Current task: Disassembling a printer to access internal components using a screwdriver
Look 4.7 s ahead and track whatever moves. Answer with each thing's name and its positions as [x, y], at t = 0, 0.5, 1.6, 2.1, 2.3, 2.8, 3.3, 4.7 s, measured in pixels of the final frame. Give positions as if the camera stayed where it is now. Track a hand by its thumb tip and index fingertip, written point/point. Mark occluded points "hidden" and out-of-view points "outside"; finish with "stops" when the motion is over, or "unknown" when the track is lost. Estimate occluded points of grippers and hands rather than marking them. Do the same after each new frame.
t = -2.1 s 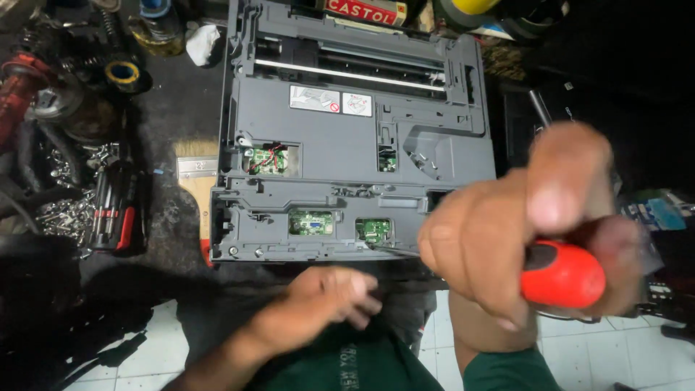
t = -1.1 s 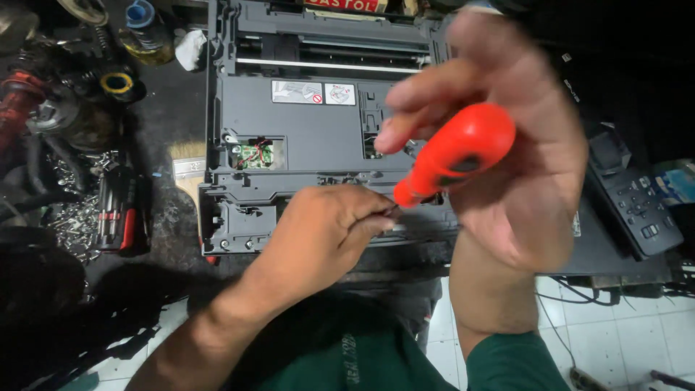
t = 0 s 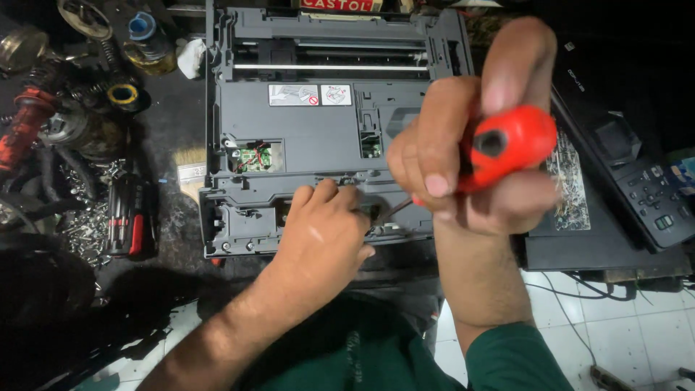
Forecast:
red-handled screwdriver: [478, 165] [510, 216] [652, 162] [601, 161] [597, 148] [222, 192] [77, 198] [126, 213]
small silver screw: hidden hidden [457, 183] [440, 196] hidden hidden hidden hidden
left hand: [367, 255]/[371, 219] [370, 249]/[353, 236] [239, 183]/[218, 146] [216, 193]/[193, 153] [211, 174]/[192, 130] [220, 236]/[258, 219] [249, 234]/[256, 217] [256, 233]/[242, 225]
right hand: [543, 199]/[493, 115] [535, 189]/[496, 206] outside [631, 118]/[660, 108] [627, 100]/[654, 137] [275, 143]/[261, 150] outside/[128, 101] [190, 237]/[93, 158]

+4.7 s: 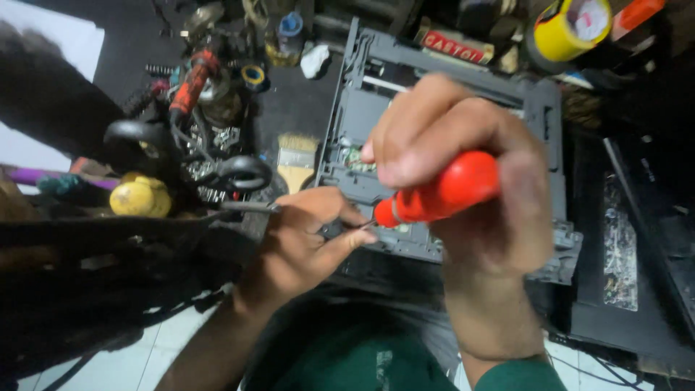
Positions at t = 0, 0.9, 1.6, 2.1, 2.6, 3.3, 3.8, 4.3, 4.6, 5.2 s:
red-handled screwdriver: [421, 200] [335, 198] [411, 181] [379, 183] [374, 181] [481, 208] [635, 251] outside outside [438, 170]
left hand: [377, 235]/[363, 225] [341, 236]/[336, 216] [365, 230]/[366, 208] [348, 230]/[349, 216] [348, 225]/[350, 210] [358, 244]/[353, 227] [380, 205]/[378, 205] [488, 159]/[493, 163] [475, 157]/[501, 146] [348, 221]/[359, 213]
right hand: [463, 232]/[424, 155] [355, 238]/[316, 172] [459, 196]/[371, 124] [451, 180]/[333, 106] [441, 198]/[327, 91] [534, 187]/[470, 167] outside outside outside [545, 157]/[485, 86]

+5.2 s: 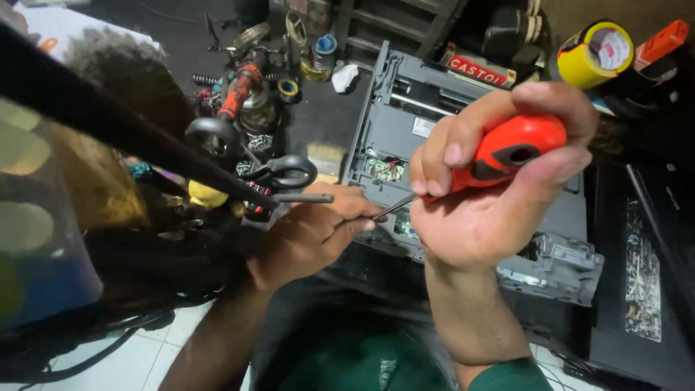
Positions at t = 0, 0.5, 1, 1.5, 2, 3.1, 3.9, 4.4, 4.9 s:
red-handled screwdriver: [478, 171] [449, 161] [470, 198] [425, 237] [437, 170] [450, 200] [511, 200] [566, 213] outside
left hand: [375, 224]/[385, 218] [369, 220]/[372, 217] [355, 233]/[342, 228] [355, 218]/[345, 220] [371, 222]/[352, 222] [371, 229]/[378, 213] [361, 249]/[359, 199] [369, 217]/[372, 206] [492, 183]/[482, 191]
right hand: [580, 161]/[525, 99] [530, 147]/[478, 101] [517, 190]/[423, 201] [441, 259]/[372, 240] [443, 127]/[394, 120] [511, 166]/[376, 168] [628, 144]/[612, 135] outside outside

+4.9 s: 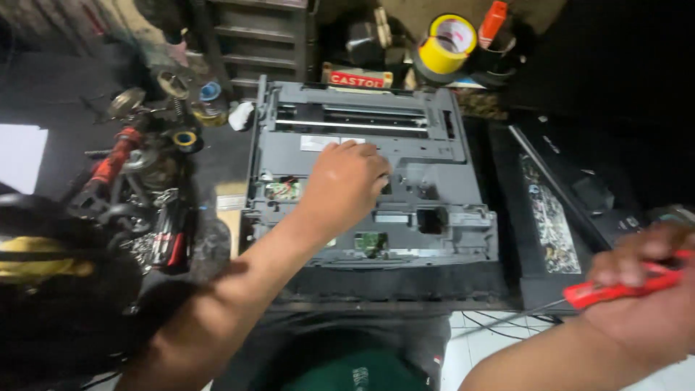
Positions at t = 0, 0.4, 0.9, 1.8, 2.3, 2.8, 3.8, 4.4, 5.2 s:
red-handled screwdriver: [592, 292] [530, 317] [509, 308] hidden hidden hidden [528, 297] [536, 342] [532, 298]
gray printer body: [364, 176] [364, 176] [370, 177] [379, 191] [383, 196] [386, 200] [369, 204] [367, 225] [353, 248]
wooden paintbrush with red tip: [231, 214] [231, 214] [231, 214] [231, 214] [234, 189] [205, 168] [186, 179] stops
left hand: [378, 177]/[372, 186] [314, 180]/[292, 136] [269, 231]/[248, 194] [283, 260]/[243, 209] [247, 225]/[232, 229] [202, 190]/[197, 202] unknown
right hand: outside/[673, 248] [521, 268]/[525, 233] [491, 252]/[500, 230] [511, 273]/[516, 257] unknown

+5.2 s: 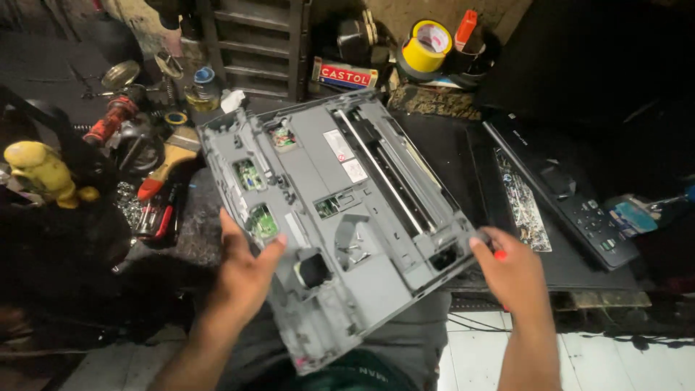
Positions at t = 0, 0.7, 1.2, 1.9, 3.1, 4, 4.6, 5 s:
red-handled screwdriver: [501, 256] [485, 349] [414, 370] [367, 310] [481, 259] [566, 198] [555, 157] [555, 148]
gray printer body: [337, 212] [351, 201] [366, 196] [349, 173] [360, 160] [336, 154] stops
left hand: [279, 238]/[221, 210] [212, 293]/[209, 238] [230, 155]/[230, 143] [282, 264]/[242, 222] [254, 195]/[248, 159] [249, 206]/[237, 165] stops
right hand: [475, 241]/[478, 234] [451, 332]/[460, 312] [374, 364]/[385, 320] [334, 312]/[334, 261] [451, 241]/[469, 228] [669, 160]/[640, 159] [640, 97]/[613, 113] [625, 105]/[608, 112]

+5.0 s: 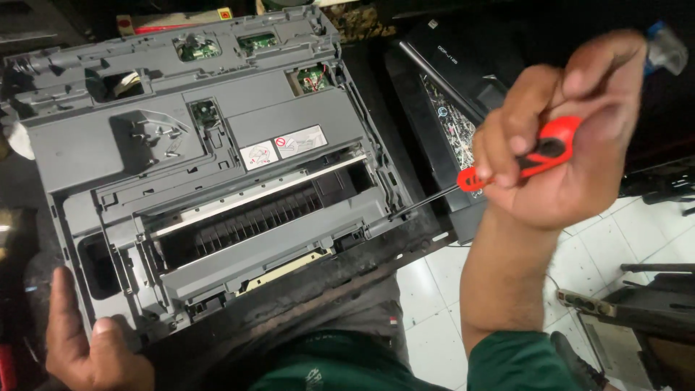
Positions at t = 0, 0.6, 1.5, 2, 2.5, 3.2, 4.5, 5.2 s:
red-handled screwdriver: [494, 172] [505, 176] [483, 156] [482, 158] [488, 173] [535, 183] [613, 234] [504, 200]
left hand: [109, 323]/[60, 272] [367, 242]/[376, 193] [443, 202]/[426, 190] [431, 211]/[415, 201] [431, 222]/[410, 201] [379, 230]/[396, 195] [399, 224]/[384, 219] [173, 135]/[198, 126]
right hand: [605, 102]/[571, 95] [610, 176]/[537, 111] [566, 153]/[502, 31] [481, 143]/[550, 84] [540, 150]/[533, 117] [641, 155]/[593, 98] outside outside/[634, 167]

